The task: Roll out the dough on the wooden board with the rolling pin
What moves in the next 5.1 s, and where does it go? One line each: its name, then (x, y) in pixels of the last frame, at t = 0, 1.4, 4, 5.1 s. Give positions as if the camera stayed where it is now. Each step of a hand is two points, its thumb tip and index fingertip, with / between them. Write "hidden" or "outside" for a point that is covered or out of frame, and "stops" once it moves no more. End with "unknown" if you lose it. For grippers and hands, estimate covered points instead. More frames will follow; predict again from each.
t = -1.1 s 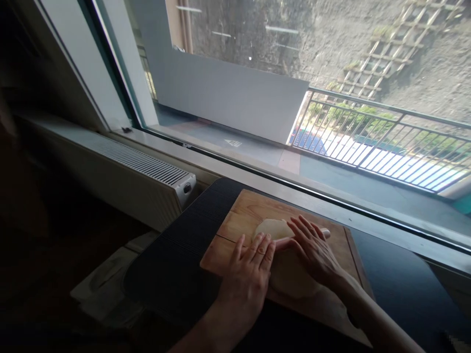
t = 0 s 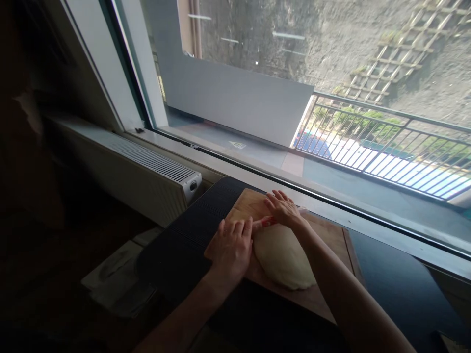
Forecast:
wooden rolling pin with red and white label: (261, 224) (256, 248) (253, 254) (320, 269)
left hand: (250, 239)/(253, 220) (250, 287)/(251, 255) (224, 274)/(233, 253) unknown
right hand: (267, 201)/(267, 196) (247, 205)/(252, 198) (284, 232)/(281, 219) (332, 321)/(329, 289)

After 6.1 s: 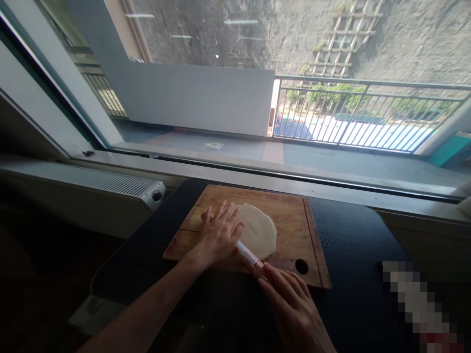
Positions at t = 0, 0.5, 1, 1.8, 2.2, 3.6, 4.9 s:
wooden rolling pin with red and white label: (244, 252) (258, 236) (258, 232) (262, 230) (244, 253) (242, 256) (263, 233)
left hand: (245, 221)/(244, 205) (269, 202)/(263, 192) (270, 200)/(264, 193) (277, 195)/(268, 190) (243, 228)/(239, 215) (241, 231)/(240, 217) (268, 199)/(263, 193)
right hand: (279, 300)/(260, 279) (289, 274)/(281, 250) (290, 266)/(284, 246) (291, 260)/(286, 242) (285, 301)/(265, 289) (290, 301)/(283, 277) (303, 276)/(301, 250)

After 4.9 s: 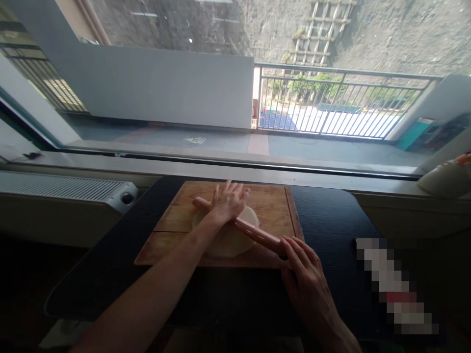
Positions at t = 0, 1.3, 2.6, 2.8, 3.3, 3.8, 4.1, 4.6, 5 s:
wooden rolling pin with red and white label: (244, 227) (239, 220) (211, 231) (221, 209) (203, 229) (201, 222) (203, 200) (261, 194) (286, 209)
left hand: (249, 192)/(245, 186) (241, 193)/(238, 190) (221, 236)/(223, 217) (225, 196)/(223, 190) (219, 237)/(220, 214) (216, 223)/(218, 207) (205, 190)/(204, 181) (202, 212)/(203, 206) (216, 200)/(210, 206)
right hand: (284, 264)/(282, 239) (265, 213)/(263, 213) (252, 239)/(252, 215) (245, 191)/(251, 184) (250, 230)/(249, 210) (241, 220)/(240, 202) (231, 184)/(235, 178) (277, 206)/(276, 201) (296, 217)/(294, 207)

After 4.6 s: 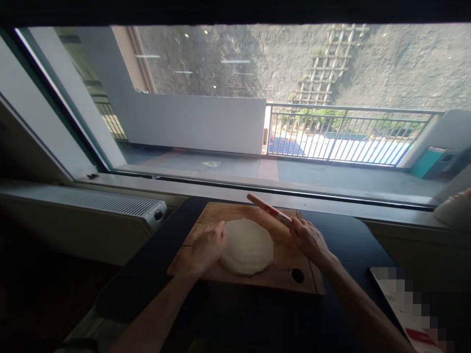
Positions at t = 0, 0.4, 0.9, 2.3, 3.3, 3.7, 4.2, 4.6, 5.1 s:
wooden rolling pin with red and white label: (278, 215) (300, 229) (298, 227) (287, 229) stops
flat round of pale dough: (246, 246) (244, 245) (244, 246) (243, 245) (242, 243) (248, 220) (242, 224) (248, 247) (247, 244)
left hand: (225, 230)/(225, 224) (236, 219)/(231, 224) (242, 226)/(241, 226) (233, 235)/(237, 232) (234, 236)/(244, 228) (235, 209)/(243, 204) (217, 219)/(226, 216) (232, 230)/(234, 230) (229, 233)/(227, 236)
right hand: (290, 227)/(289, 223) (309, 239)/(306, 229) (281, 226)/(277, 212) (247, 234)/(248, 232) (259, 246)/(257, 240) (280, 207)/(267, 203) (253, 212)/(252, 211) (254, 216)/(252, 216) (261, 220)/(263, 223)

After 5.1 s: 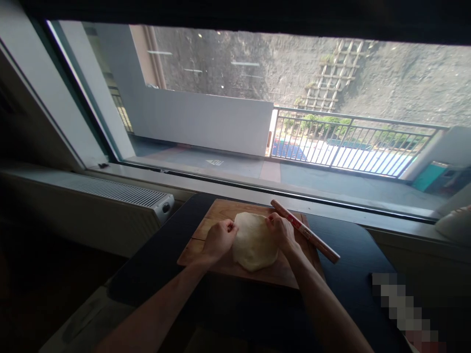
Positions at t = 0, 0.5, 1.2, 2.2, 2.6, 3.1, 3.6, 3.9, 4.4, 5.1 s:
wooden rolling pin with red and white label: (303, 229) (303, 225) (252, 231) (231, 231) (237, 237) (230, 230) (234, 232) (230, 231) (224, 228) (238, 229)
left hand: (238, 228)/(236, 232) (274, 239)/(272, 224) (233, 232)/(238, 224) (219, 274)/(226, 252) unknown
right hand: (268, 219)/(269, 222) (306, 232)/(303, 228) (284, 241)/(273, 232) (248, 212)/(244, 209) (253, 218)/(249, 211) (237, 202)/(237, 196) (264, 225)/(261, 215) (258, 226)/(257, 215) (253, 210)/(251, 211) (263, 216)/(264, 211)

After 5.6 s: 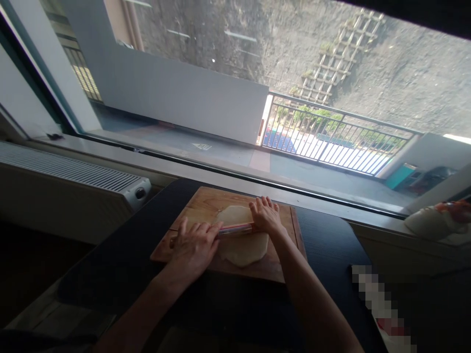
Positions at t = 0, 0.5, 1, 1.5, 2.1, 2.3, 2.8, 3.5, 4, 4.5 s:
wooden rolling pin with red and white label: (227, 230) (227, 241) (228, 237) (219, 228) (219, 232) (235, 241) (220, 234) (221, 237) (235, 241) (241, 245)
left hand: (218, 238)/(225, 225) (212, 248)/(222, 233) (209, 254)/(219, 237) (201, 259)/(209, 236) (205, 269)/(212, 241) (223, 288)/(237, 258) (211, 282)/(224, 253) (213, 292)/(226, 262) (227, 295)/(239, 268) (219, 296)/(237, 281)
right hand: (252, 204)/(257, 199) (253, 225)/(259, 212) (246, 231)/(243, 215) (221, 195)/(222, 190) (204, 196)/(210, 187) (235, 207)/(234, 198) (199, 197)/(207, 186) (201, 202)/(207, 187) (229, 202)/(233, 193) (250, 205)/(253, 198)

